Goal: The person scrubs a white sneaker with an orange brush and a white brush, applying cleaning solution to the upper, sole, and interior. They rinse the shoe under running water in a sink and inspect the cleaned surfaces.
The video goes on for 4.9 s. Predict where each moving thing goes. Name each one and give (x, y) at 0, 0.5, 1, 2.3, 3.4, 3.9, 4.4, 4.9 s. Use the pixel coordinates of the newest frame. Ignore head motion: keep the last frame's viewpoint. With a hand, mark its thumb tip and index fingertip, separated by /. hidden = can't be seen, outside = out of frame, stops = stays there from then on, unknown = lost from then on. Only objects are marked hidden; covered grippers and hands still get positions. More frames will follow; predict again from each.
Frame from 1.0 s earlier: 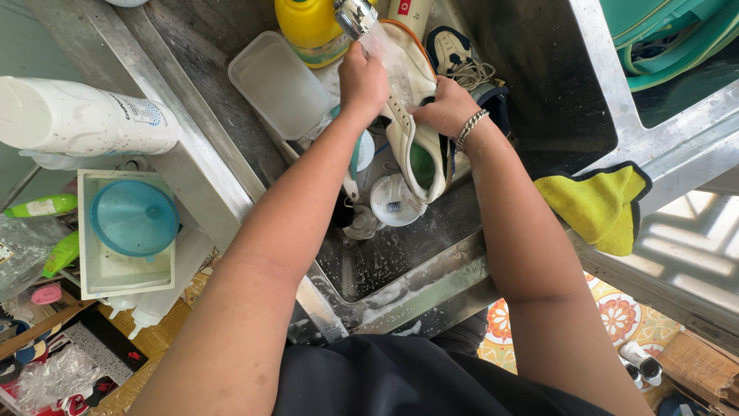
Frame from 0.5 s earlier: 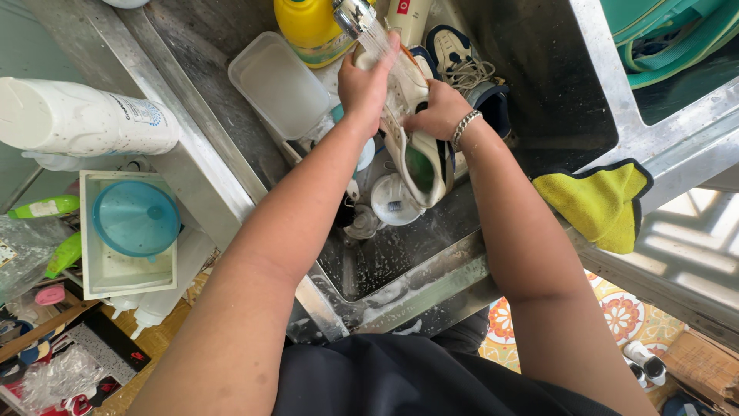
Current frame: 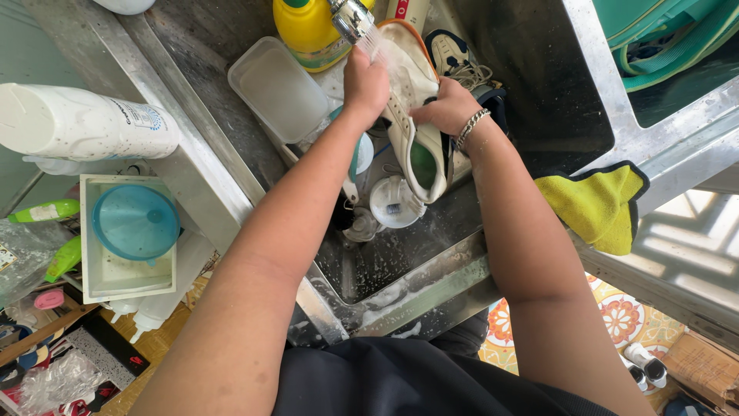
white sneaker with orange sole: (411, 110) (415, 80) (407, 70) (447, 47) (472, 38) (452, 48) (414, 97) (471, 55)
left hand: (382, 56)/(380, 37) (412, 73)/(405, 55) (393, 64)/(385, 66) (402, 92)/(416, 56) (419, 80)/(402, 86) (404, 66)/(410, 83) (381, 62)/(409, 60) (382, 45)/(385, 73)
right hand: (410, 115)/(419, 93) (418, 85)/(431, 56) (404, 72)/(417, 53) (451, 34)/(472, 27) (465, 29)/(495, 18) (454, 34)/(477, 26) (421, 70)/(436, 53) (455, 47)/(490, 21)

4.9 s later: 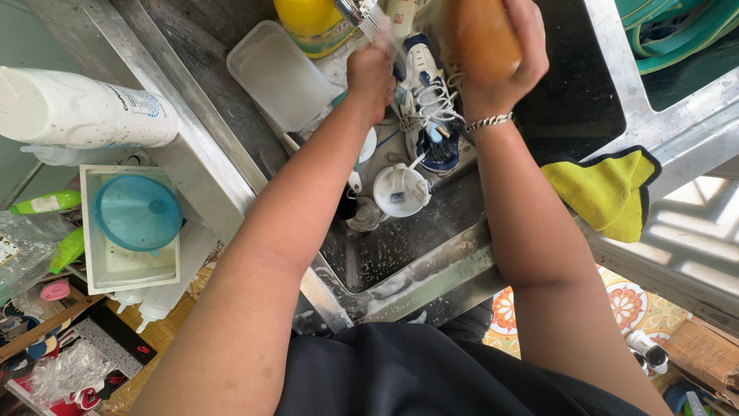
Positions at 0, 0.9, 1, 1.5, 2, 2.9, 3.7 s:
white sneaker with orange sole: (483, 40) (410, 76) (382, 117) (382, 117) (382, 117) (382, 117) (387, 162)
green insole: (339, 101) (339, 101) (339, 101) (341, 126) (298, 268) (315, 337) (329, 343)
small white brush: (406, 174) (406, 174) (406, 174) (413, 176) (420, 178) (326, 120) (426, 139)
left hand: (387, 30)/(389, 59) (362, 136)/(351, 125) (362, 140)/(354, 128) (366, 150)/(357, 144) (291, 260)/(300, 232) (292, 365)/(310, 324) (296, 347)/(306, 328)
right hand: (463, 31)/(502, 4) (391, 112)/(395, 94) (381, 166)/(385, 146) (392, 190)/(386, 177) (443, 170)/(434, 138) (361, 153)/(356, 133) (434, 172)/(433, 148)

